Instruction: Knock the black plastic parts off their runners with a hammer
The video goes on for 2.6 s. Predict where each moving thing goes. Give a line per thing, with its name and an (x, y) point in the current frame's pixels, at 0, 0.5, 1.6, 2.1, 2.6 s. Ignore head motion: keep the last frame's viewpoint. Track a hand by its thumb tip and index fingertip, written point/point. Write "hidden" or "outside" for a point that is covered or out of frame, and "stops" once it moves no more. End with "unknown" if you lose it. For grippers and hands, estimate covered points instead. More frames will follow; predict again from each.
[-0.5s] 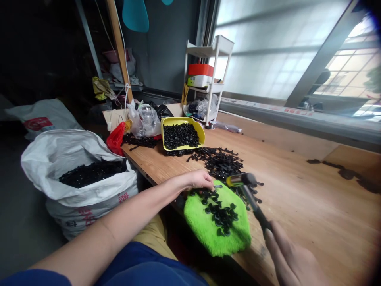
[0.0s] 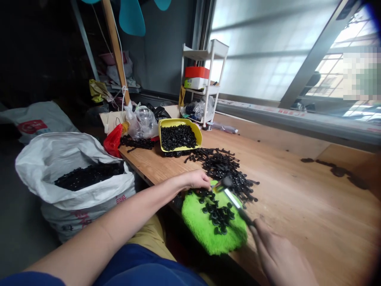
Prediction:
hammer with yellow-tipped head: (243, 209) (236, 215) (249, 215) (245, 215) (246, 213)
left hand: (212, 190)/(211, 192) (208, 185)/(209, 181) (208, 191)/(211, 189) stops

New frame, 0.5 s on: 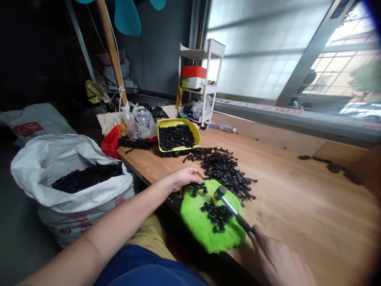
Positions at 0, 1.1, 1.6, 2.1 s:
hammer with yellow-tipped head: (235, 214) (247, 214) (243, 214) (244, 211)
black plastic runner: (195, 188) (199, 195) stops
left hand: (207, 184)/(207, 180) (206, 191)/(210, 189) stops
right hand: (252, 229)/(256, 244) (263, 243)/(256, 239) (260, 241)/(257, 241) (260, 237)/(257, 242)

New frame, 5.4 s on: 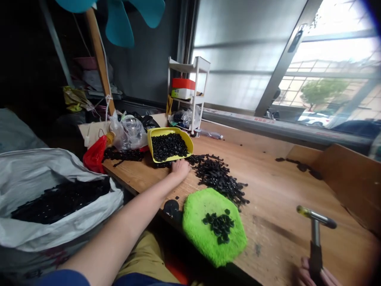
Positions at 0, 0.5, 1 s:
left hand: (191, 169)/(189, 170) (190, 195)/(192, 193) (209, 213)/(209, 212)

